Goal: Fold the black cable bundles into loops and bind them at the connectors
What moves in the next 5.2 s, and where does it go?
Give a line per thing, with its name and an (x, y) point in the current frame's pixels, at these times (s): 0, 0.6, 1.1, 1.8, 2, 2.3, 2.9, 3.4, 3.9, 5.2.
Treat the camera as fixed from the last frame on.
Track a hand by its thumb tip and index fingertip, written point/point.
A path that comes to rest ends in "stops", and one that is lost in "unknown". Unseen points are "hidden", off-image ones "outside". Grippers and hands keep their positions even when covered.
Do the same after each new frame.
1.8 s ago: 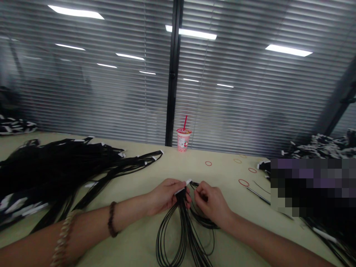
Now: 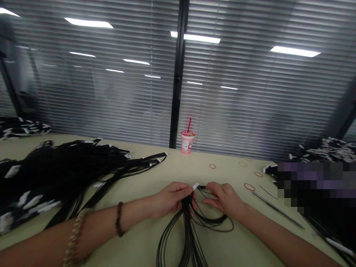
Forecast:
left hand: (192, 188)/(196, 198) (189, 183)/(195, 192) (189, 182)/(193, 189) (190, 184)/(194, 191) (190, 184)/(194, 192) (189, 183)/(194, 191) (191, 185)/(196, 195) stops
right hand: (204, 201)/(205, 189) (207, 194)/(210, 196) (194, 208)/(201, 222) (195, 210)/(197, 219) (195, 209)/(200, 219) (197, 209)/(202, 215) (231, 181)/(222, 178) (256, 140)/(252, 136) (203, 199)/(204, 206) (204, 204)/(206, 209)

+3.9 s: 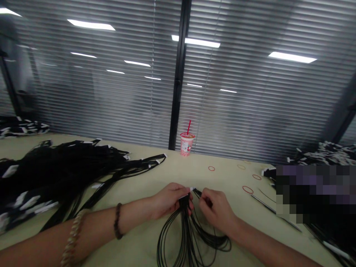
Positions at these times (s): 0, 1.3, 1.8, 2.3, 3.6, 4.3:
left hand: (191, 188)/(194, 199) (191, 188)/(193, 199) (191, 190)/(193, 200) (195, 197)/(194, 209) (186, 182)/(191, 189) (188, 183)/(192, 191)
right hand: (202, 202)/(203, 208) (203, 207)/(205, 212) (204, 207)/(206, 211) (201, 203)/(203, 209) (194, 208)/(192, 210) (197, 214)/(197, 214)

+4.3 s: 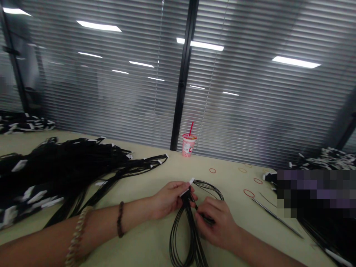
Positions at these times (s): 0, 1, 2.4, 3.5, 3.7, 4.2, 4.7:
black cable bundle with white connectors: (189, 208) (189, 211) (184, 213) stops
left hand: (190, 184)/(193, 192) (191, 185)/(195, 196) (193, 188)/(194, 199) (193, 190)/(195, 203) stops
right hand: (199, 215)/(198, 215) (225, 188)/(223, 190) (205, 209)/(209, 216) (198, 204)/(199, 213) stops

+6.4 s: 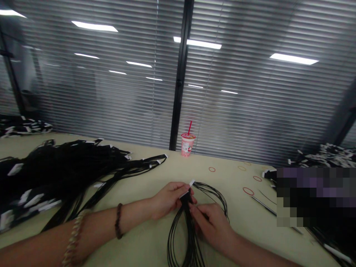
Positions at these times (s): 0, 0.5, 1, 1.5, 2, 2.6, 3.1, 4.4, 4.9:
black cable bundle with white connectors: (188, 211) (189, 210) (187, 211) (185, 214) (185, 214) (181, 217) (181, 218) (181, 214) (181, 212)
left hand: (189, 186)/(193, 195) (189, 187)/(193, 196) (191, 187)/(194, 197) (192, 189)/(195, 200) (193, 188)/(194, 200) (193, 190)/(194, 201) (194, 192)/(195, 202) (191, 188)/(194, 199) (189, 185)/(192, 193)
right hand: (191, 210)/(198, 229) (193, 216)/(195, 227) (195, 217)/(201, 232) (223, 189)/(220, 192) (265, 139)/(258, 137) (199, 201)/(198, 208) (197, 199)/(195, 204) (201, 210)/(199, 198) (200, 234)/(208, 234)

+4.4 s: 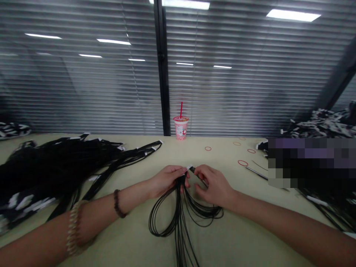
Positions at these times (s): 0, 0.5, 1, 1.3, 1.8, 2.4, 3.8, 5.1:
black cable bundle with white connectors: (179, 192) (178, 190) (185, 189) (187, 190) (187, 190) (184, 193) (175, 193) (176, 197)
left hand: (187, 168)/(190, 178) (184, 165)/(188, 172) (184, 164)/(189, 170) (184, 165)/(189, 170) (185, 166)/(190, 172) (187, 167)/(192, 176) (187, 169)/(188, 179) (191, 174)/(190, 185)
right hand: (198, 185)/(195, 176) (198, 206)/(206, 204) (196, 187)/(200, 193) (191, 188)/(193, 197) (192, 189)/(192, 194) (215, 161)/(214, 166) (197, 186)/(200, 192) (194, 184)/(193, 187)

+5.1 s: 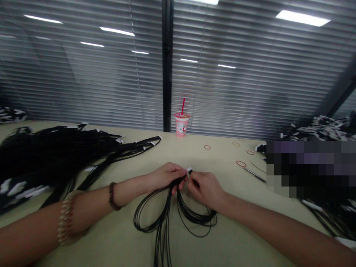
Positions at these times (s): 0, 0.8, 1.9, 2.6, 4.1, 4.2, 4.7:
black cable bundle with white connectors: (172, 193) (173, 192) (172, 193) (173, 192) (188, 186) (187, 186) (177, 190)
left hand: (190, 171)/(188, 182) (188, 169)/(188, 180) (188, 171)/(188, 182) (187, 169)/(188, 179) (187, 167)/(191, 171) (186, 166)/(190, 170) (187, 167)/(189, 177)
right hand: (191, 182)/(190, 185) (192, 179)/(190, 183) (190, 178)/(188, 183) (191, 177)/(197, 179) (192, 181)/(193, 185) (191, 180)/(194, 186) (222, 145)/(220, 146)

